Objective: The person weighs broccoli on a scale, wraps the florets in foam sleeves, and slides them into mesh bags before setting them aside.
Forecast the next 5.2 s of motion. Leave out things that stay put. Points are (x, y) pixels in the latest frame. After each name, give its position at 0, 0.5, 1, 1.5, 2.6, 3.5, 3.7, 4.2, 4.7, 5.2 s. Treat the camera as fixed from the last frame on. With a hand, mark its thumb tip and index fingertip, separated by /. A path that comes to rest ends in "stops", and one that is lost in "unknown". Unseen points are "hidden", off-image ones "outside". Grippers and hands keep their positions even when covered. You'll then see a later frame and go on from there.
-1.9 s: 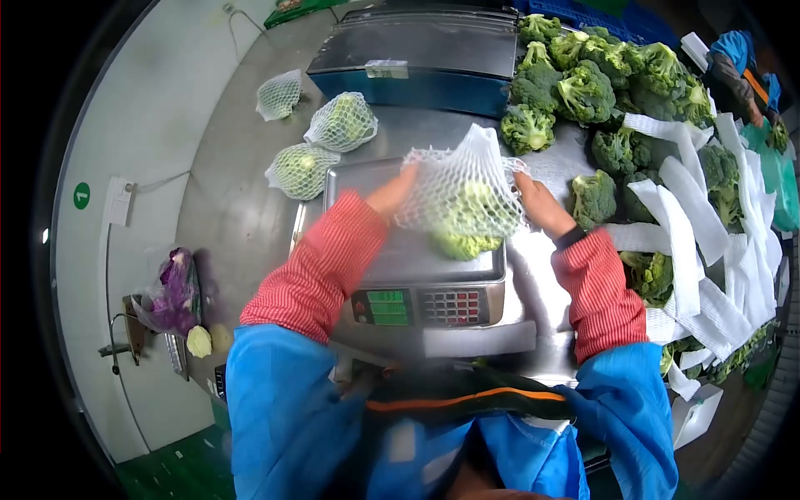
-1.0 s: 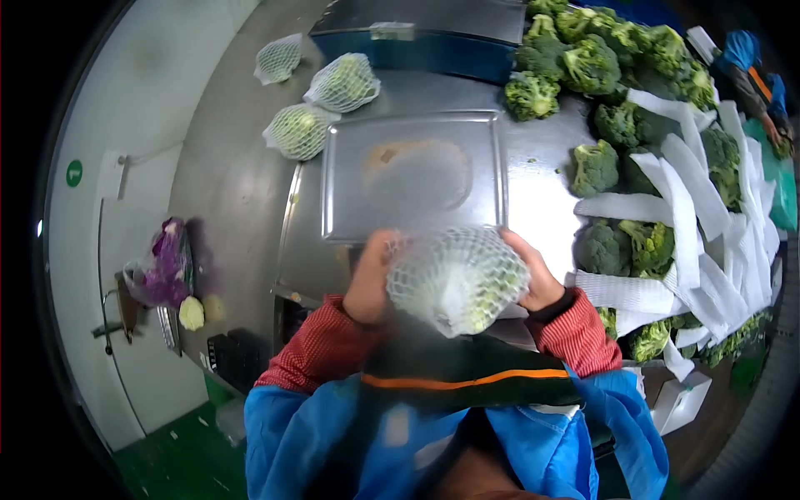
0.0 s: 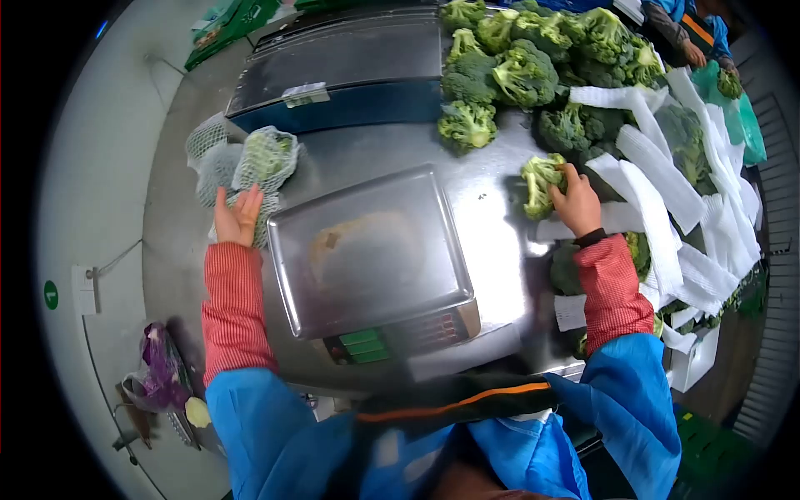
broccoli head: (242, 224) (189, 215) stops
white foam net sleeve: (252, 224) (189, 215) stops
small broccoli head: (544, 184) (430, 266) (429, 341) (429, 341) (533, 348) (525, 345) stops
white foam net sleeve: (619, 219) (619, 219) (509, 253) (411, 441) (571, 390) (588, 416) (569, 417) (505, 406) (561, 405) hidden
broccoli head: hidden hidden hidden hidden (581, 339) (600, 377) (581, 378) (412, 409) (412, 409) (464, 279)
left hand: (222, 191)/(235, 186) (300, 228)/(309, 214) (399, 300)/(402, 255) (432, 335)/(438, 308) (520, 350)/(529, 315) (551, 301)/(545, 273) (526, 347)/(527, 327) (476, 370)/(475, 361) (494, 390)/(500, 379) (440, 285)/(411, 244)
right hand: (553, 188)/(559, 170) (466, 253)/(469, 215) (530, 252)/(530, 244) (458, 320)/(462, 305) (603, 340)/(603, 331) (599, 367)/(602, 354) (564, 345)/(571, 327) (495, 327)/(492, 321) (574, 359)/(578, 358) (568, 364)/(573, 360)

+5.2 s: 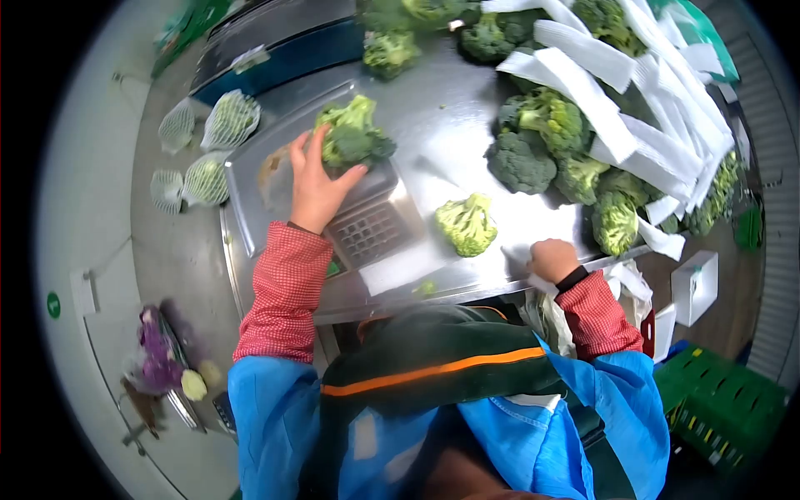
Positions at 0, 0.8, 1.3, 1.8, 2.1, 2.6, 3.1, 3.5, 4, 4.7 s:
broccoli head: (352, 135) (482, 162) (455, 167) stops
broccoli head: (550, 121) (550, 113) (332, 155) (307, 153) (307, 153) (307, 153) (307, 153) (307, 153) (349, 227) (377, 242)
white foam net sleeve: hidden hidden (397, 196) (452, 229) (428, 251) (401, 270) (369, 255) (320, 130) (351, 212) (385, 240)
left hand: (354, 166)/(321, 132) (461, 188)/(451, 164) (436, 243)/(432, 231) (434, 222)/(440, 203) (426, 182)/(436, 185) (391, 205)/(414, 205) (352, 211)/(374, 200) (276, 138)/(274, 152) (294, 194)/(323, 187) (317, 246)/(316, 216)
right hand: (530, 262)/(537, 258) (567, 126)/(587, 101) (364, 140)/(369, 127) (448, 152)/(435, 163) (440, 193)/(447, 187) (423, 180)/(427, 180) (394, 243)/(386, 236) (364, 91)/(366, 98) (403, 139)/(379, 155) (410, 206)/(377, 213)

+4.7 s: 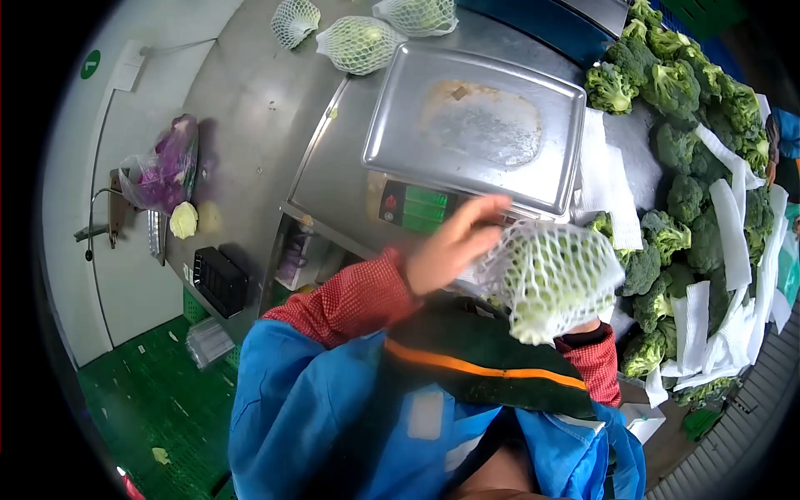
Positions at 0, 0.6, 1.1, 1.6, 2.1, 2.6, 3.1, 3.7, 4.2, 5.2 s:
broccoli head: (554, 282) (404, 1) outside outside stops
white foam net sleeve: (550, 278) (402, 4) outside outside stops
broccoli head: (639, 267) (639, 267) (648, 265) (652, 263) (632, 265) (617, 191) (534, 161) stops
white foam net sleeve: (621, 197) (621, 197) (621, 197) (621, 197) (621, 197) (599, 201) (581, 204) (567, 286) (506, 286) (503, 284)
left hand: (499, 240)/(507, 205) (375, 12)/(394, 7) (433, 16)/(442, 18) (501, 163)/(510, 157) (515, 232)/(525, 224) (521, 262)/(530, 257) (539, 273)/(550, 260) (586, 271)/(593, 252) (564, 239)/(581, 256) (489, 252)/(495, 245)
right hand: (586, 267)/(553, 245) (566, 170)/(552, 170) (628, 286)/(657, 253) (650, 283)/(673, 269) (626, 284)/(654, 260) (653, 209)/(662, 193) (615, 180)/(622, 188) (618, 249)/(630, 238) (587, 249)/(584, 246) (584, 248)/(562, 236)

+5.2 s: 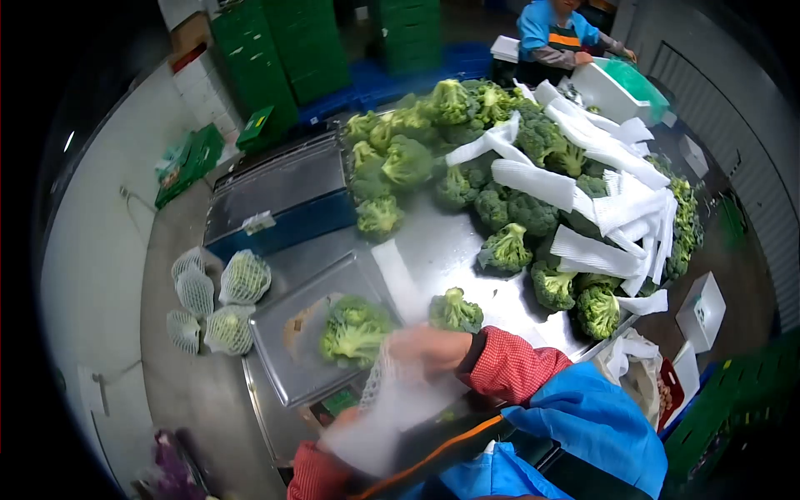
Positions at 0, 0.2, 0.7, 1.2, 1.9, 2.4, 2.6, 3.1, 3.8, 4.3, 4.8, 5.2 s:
broccoli head: (356, 331) (356, 331) (379, 375) (395, 408) (257, 336) (214, 314) (203, 307) stops
white foam net sleeve: (388, 412) (355, 342) (371, 357) (395, 408) (257, 336) (215, 314) (203, 307) stops
broccoli head: (505, 249) (505, 249) (505, 249) (505, 249) (505, 249) (504, 245) (500, 251) (472, 266) (373, 328) stops
white foam net sleeve: hidden hidden hidden hidden hidden hidden hidden hidden (507, 331) (523, 365) (484, 376) (448, 430)
left hand: (366, 403)/(375, 395) (311, 359)/(312, 359) (314, 351)/(341, 343) (347, 392)/(366, 377) (228, 342)/(245, 324) (206, 307)/(214, 308) (253, 310)/(260, 301) (341, 383)/(347, 370) (412, 403)/(418, 388) (471, 394)/(477, 382) (476, 382)/(486, 376) (454, 364)/(461, 357)
right hand: (391, 357)/(379, 362) (382, 313)/(379, 309) (399, 307)/(389, 327) (408, 382)/(392, 384) (355, 351)/(360, 368) (471, 268)/(480, 251) (500, 237)/(516, 226) (478, 278)/(476, 258) (471, 298)/(474, 286) (502, 326)/(507, 321) (532, 352)/(522, 344) (460, 348)/(456, 334)

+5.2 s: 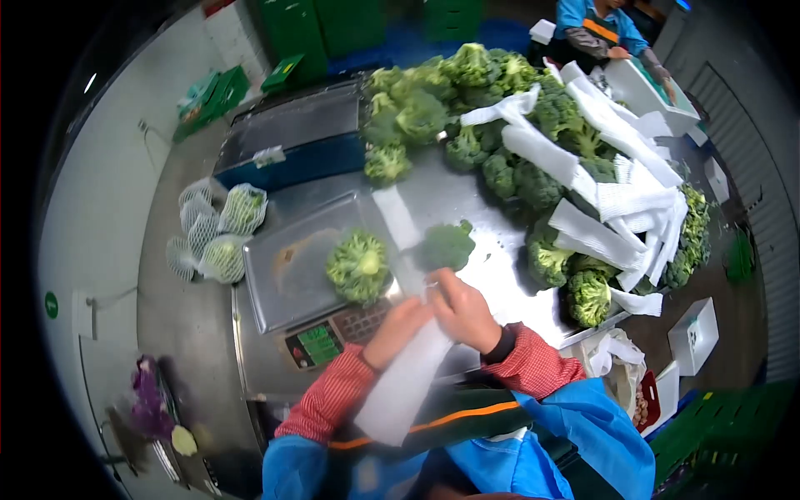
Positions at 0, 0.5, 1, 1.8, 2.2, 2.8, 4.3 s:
broccoli head: (359, 265) (359, 265) (359, 265) (387, 338) (380, 349) (244, 264) hidden
white foam net sleeve: (406, 375) (379, 379) (407, 329) (384, 329) (379, 347) (237, 263) hidden
left hand: (428, 311)/(436, 306) (382, 312)/(392, 306) (374, 338)/(381, 335) (328, 310)/(357, 302) (344, 348)/(354, 333) (221, 269)/(237, 251) (373, 323)/(385, 306)
right hand: (436, 293)/(435, 279) (403, 313)/(401, 308) (421, 283)/(407, 282) (412, 273)/(394, 283) (393, 329)/(372, 332) (325, 284)/(325, 305) (368, 245)/(367, 246)

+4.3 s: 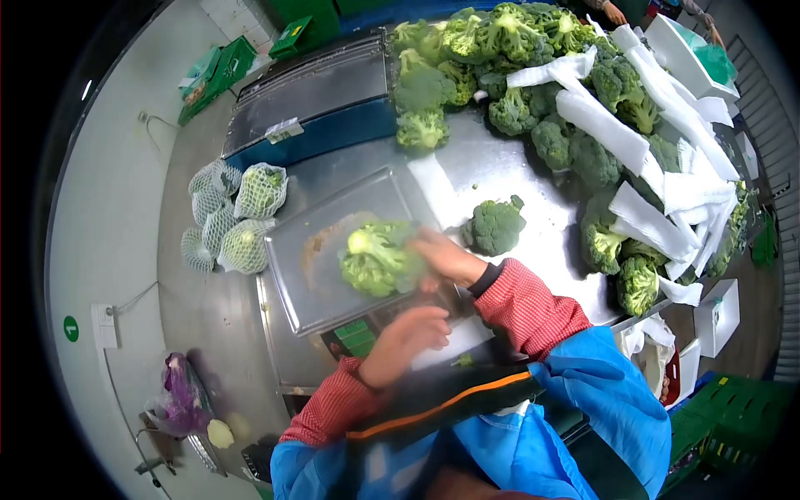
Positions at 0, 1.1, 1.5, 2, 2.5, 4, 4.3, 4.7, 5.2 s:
broccoli head: (379, 257) (369, 250) (369, 250) (369, 250) (369, 250) (384, 334) (289, 285) (209, 208) (220, 185)
white foam net sleeve: hidden (453, 239) (402, 354) (404, 422) (387, 411) (356, 343) (281, 290) (208, 208) (220, 185)
broccoli head: hidden (447, 188) (447, 188) (447, 188) (447, 188) (447, 188) (447, 188) (437, 180) (469, 175)
left hand: (426, 333)/(438, 312) (460, 335)/(470, 325) (446, 322)/(475, 334) (436, 323)/(458, 323) (390, 329)/(402, 320) (352, 334)/(338, 288) (278, 280)/(291, 257) (208, 233)/(225, 221) (332, 229)/(353, 214)
right hand: (414, 237)/(410, 234) (481, 214)/(479, 208) (495, 327)/(483, 325) (453, 327)/(463, 314) (427, 376)/(413, 361) (411, 313)/(391, 302) (360, 267)/(361, 292) (437, 193)/(448, 160) (478, 181)/(488, 144)

